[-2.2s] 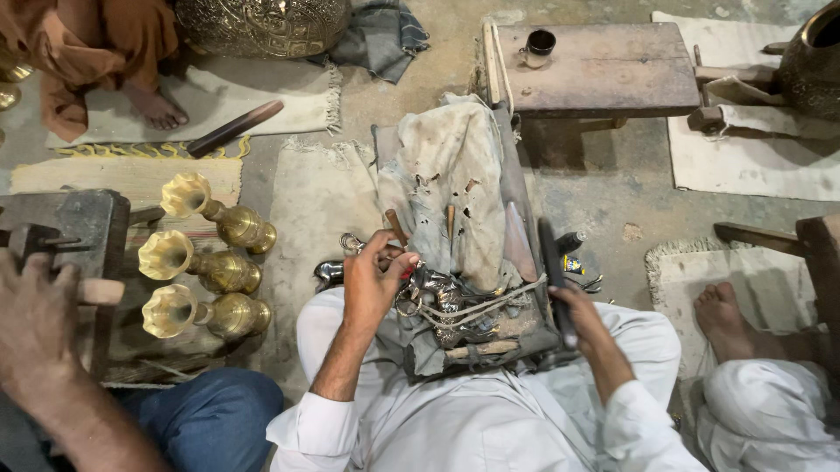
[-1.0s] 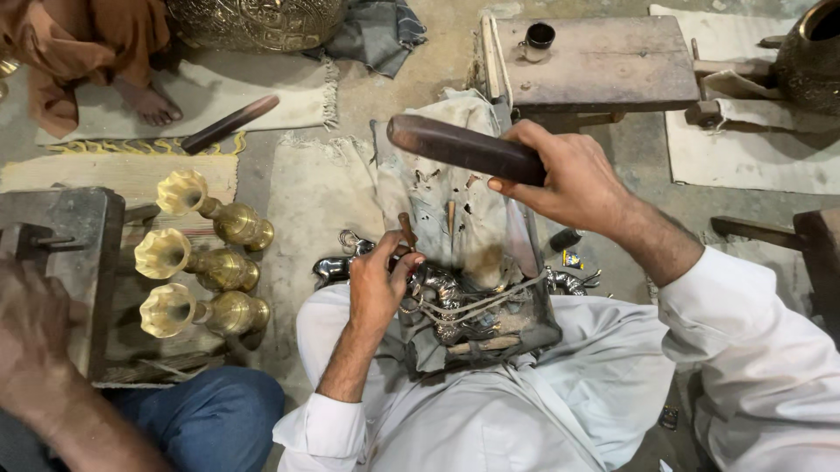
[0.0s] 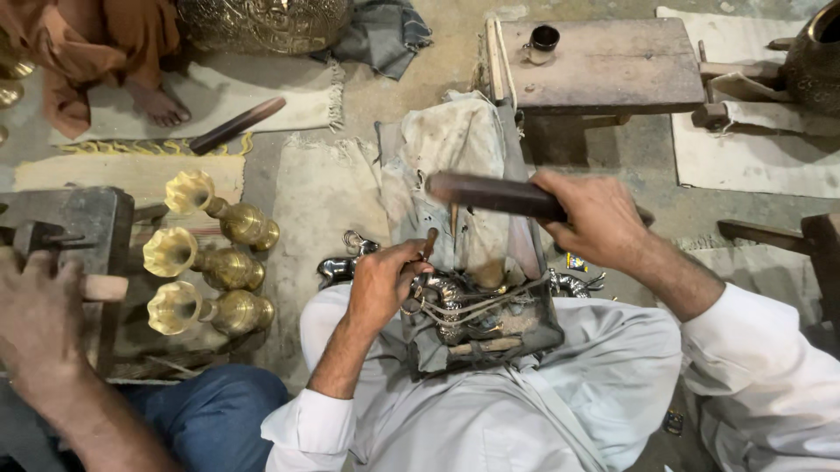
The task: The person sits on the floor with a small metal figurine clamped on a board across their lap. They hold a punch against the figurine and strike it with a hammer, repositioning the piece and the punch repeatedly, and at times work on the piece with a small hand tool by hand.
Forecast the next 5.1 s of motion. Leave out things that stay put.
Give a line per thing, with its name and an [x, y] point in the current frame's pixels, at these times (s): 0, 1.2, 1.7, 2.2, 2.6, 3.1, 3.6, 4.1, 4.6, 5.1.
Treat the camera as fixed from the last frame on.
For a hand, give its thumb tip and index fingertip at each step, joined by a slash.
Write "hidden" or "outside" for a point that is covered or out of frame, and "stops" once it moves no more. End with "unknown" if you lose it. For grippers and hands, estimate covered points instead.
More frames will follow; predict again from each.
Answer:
dark wooden mallet bar: [538, 202] [555, 247] [569, 256] [554, 248] [557, 244] [550, 237] [537, 234] [525, 189] [540, 201] [537, 204]
small brown punch: [429, 246] [440, 258] [431, 255] [440, 249] [440, 246] [430, 248] [405, 248] [404, 256] [378, 259] [418, 252]
left hand: [427, 263]/[424, 242] [435, 274]/[441, 250] [426, 268]/[429, 247] [432, 269]/[437, 249] [428, 267]/[434, 248] [421, 269]/[426, 242] [414, 266]/[411, 248] [410, 269]/[405, 255] [401, 261]/[393, 255] [422, 259]/[418, 244]
right hand: [542, 221]/[535, 186] [561, 264]/[538, 222] [566, 272]/[546, 236] [554, 262]/[541, 218] [558, 263]/[540, 218] [549, 255]/[532, 217] [536, 251]/[519, 212] [510, 191]/[482, 170] [530, 209]/[499, 196] [531, 213]/[505, 188]

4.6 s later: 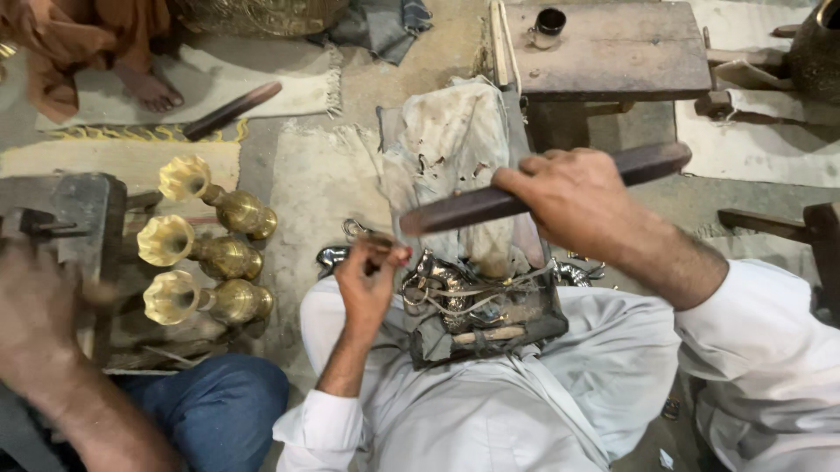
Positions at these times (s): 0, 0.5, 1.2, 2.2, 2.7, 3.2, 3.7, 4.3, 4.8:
dark wooden mallet bar: [545, 189] [541, 192] [544, 184] [554, 192] [551, 191] [554, 200] [553, 197] [547, 197] [556, 220]
small brown punch: [378, 248] [419, 241] [427, 231] [433, 231] [427, 234] [428, 235] [426, 244] [432, 259] [424, 262]
left hand: [402, 251]/[394, 244] [423, 249]/[419, 233] [421, 248]/[428, 225] [430, 252]/[427, 229] [428, 252]/[422, 231] [427, 256]/[425, 236] [420, 263]/[427, 238] [418, 274]/[428, 253] [411, 280]/[425, 261]
right hand: [534, 197]/[503, 184] [535, 201]/[509, 175] [546, 199]/[527, 173] [556, 206]/[537, 180] [549, 197]/[526, 177] [559, 212]/[538, 187] [551, 204]/[534, 183] [545, 210]/[546, 185] [558, 229]/[544, 203]

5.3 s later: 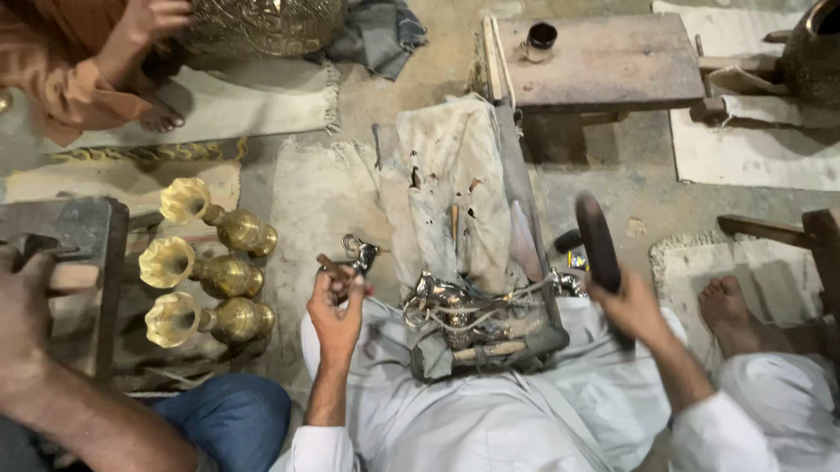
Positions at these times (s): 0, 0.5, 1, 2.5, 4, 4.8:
small brown punch: [335, 269] hidden hidden [393, 301] [437, 309] hidden
shiny metal deer figurine: [449, 300] [447, 305] [447, 304] [450, 299] [472, 319] [606, 275]
grey clamping rope: [482, 307] [472, 314] [468, 316] [475, 334] [476, 301] [500, 339]
left hand: [357, 282]/[350, 277] [387, 275]/[391, 272] [418, 245]/[411, 233] [416, 320]/[406, 289] [457, 318]/[445, 284] [459, 340]/[460, 328]
right hand: [575, 282]/[586, 274] [497, 316]/[502, 292] [481, 303]/[493, 283] [507, 351]/[504, 341] [488, 323]/[498, 305] [602, 243]/[601, 244]

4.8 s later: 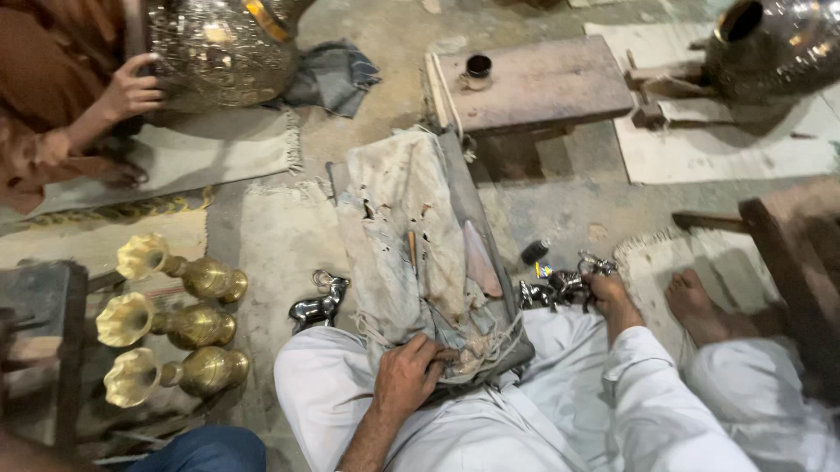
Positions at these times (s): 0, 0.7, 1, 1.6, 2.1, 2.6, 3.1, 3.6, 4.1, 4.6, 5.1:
small brown punch: hidden hidden [308, 284] [259, 284] hidden hidden hidden hidden hidden [402, 293] [389, 338]
shiny metal deer figurine: [572, 282] [555, 273] stops
shiny metal deer figurine: [315, 308] [315, 308] [332, 296] [291, 286] [403, 224] [416, 245] [420, 249] [423, 243] [429, 232] [436, 286] [436, 286]
metal divider compass: hidden hidden hidden hidden hidden hidden hidden hidden hidden [554, 263] [507, 262]
grey clamping rope: [479, 358] [462, 372] stops
tattered off-white cloth: [407, 229] [407, 229] [407, 229] [407, 229] [407, 229] [407, 229] [407, 229] [407, 229] [407, 229] [407, 229] [405, 249]
left hand: [440, 364]/[440, 352] [351, 316]/[353, 311] [319, 263]/[315, 270] [271, 259]/[280, 261] [424, 258]/[424, 254] [443, 290]/[446, 273] [421, 297]/[397, 263] [417, 280]/[398, 256] [433, 270]/[409, 246] [416, 302]/[382, 275] [414, 344]/[385, 323]
right hand: [568, 251]/[568, 252] [581, 268]/[617, 254] [557, 272]/[571, 257] [518, 281]/[519, 266] [490, 281]/[487, 273] [489, 284]/[498, 281] [484, 285]/[486, 286] [476, 291]/[469, 276] [516, 305]/[530, 294] [558, 257]/[551, 270] [491, 285]/[502, 277]

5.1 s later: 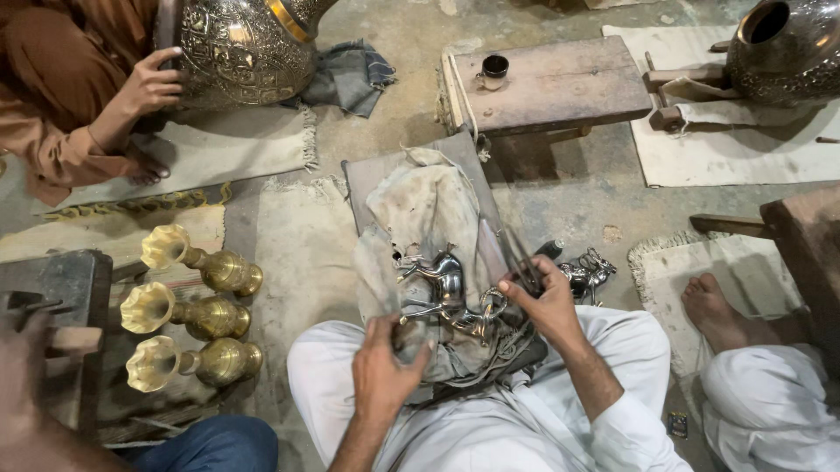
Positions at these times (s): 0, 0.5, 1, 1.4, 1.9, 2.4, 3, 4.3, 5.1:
small brown punch: [400, 334] [398, 202] [431, 195] stops
shiny metal deer figurine: [448, 285] [448, 285] [442, 284] [443, 284] [446, 285] [447, 290] [440, 302] [412, 370] [415, 357]
metal divider compass: [520, 262] [515, 270] [522, 284] [491, 275] [485, 269] [453, 260] hidden hidden hidden
tattered off-white cloth: [420, 243] [414, 223] stops
left hand: [425, 341]/[397, 320] [413, 205]/[393, 175] [449, 288]/[431, 253] [454, 286]/[435, 259] [457, 287]/[438, 261] [456, 290]/[443, 263] [448, 299]/[436, 275] [399, 344]/[389, 322] [412, 330]/[403, 315]
right hand: [503, 285]/[514, 277] [511, 287]/[513, 285] [517, 299]/[516, 290] [490, 289]/[491, 263] [485, 280]/[480, 259] [475, 254]/[452, 259] [424, 258]/[424, 248] [393, 308]/[389, 297] [397, 303]/[393, 293]

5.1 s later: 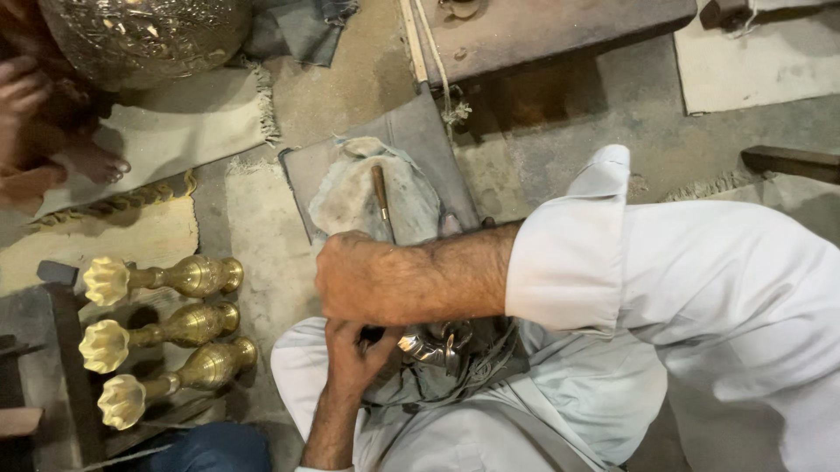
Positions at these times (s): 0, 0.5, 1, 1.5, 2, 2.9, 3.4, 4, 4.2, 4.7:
shiny metal deer figurine: [409, 338] [416, 309] [422, 291] [425, 287] [430, 293] [433, 287] [424, 288] [415, 288] stops
left hand: [397, 321]/[387, 306] [426, 301]/[409, 283] [435, 292]/[420, 259] [442, 286]/[412, 248] [445, 287]/[426, 258] [443, 290]/[430, 259] [441, 289]/[426, 253] [436, 290]/[417, 246] [439, 291]/[418, 244] [437, 282]/[416, 251]
right hand: [372, 302]/[367, 291] [400, 274]/[404, 264] [444, 251]/[433, 236] [432, 248]/[439, 234] [456, 271]/[450, 260] [466, 247]/[455, 241] [446, 230]/[435, 227] [451, 256]/[453, 240] [444, 276]/[454, 259] [441, 270]/[442, 251]

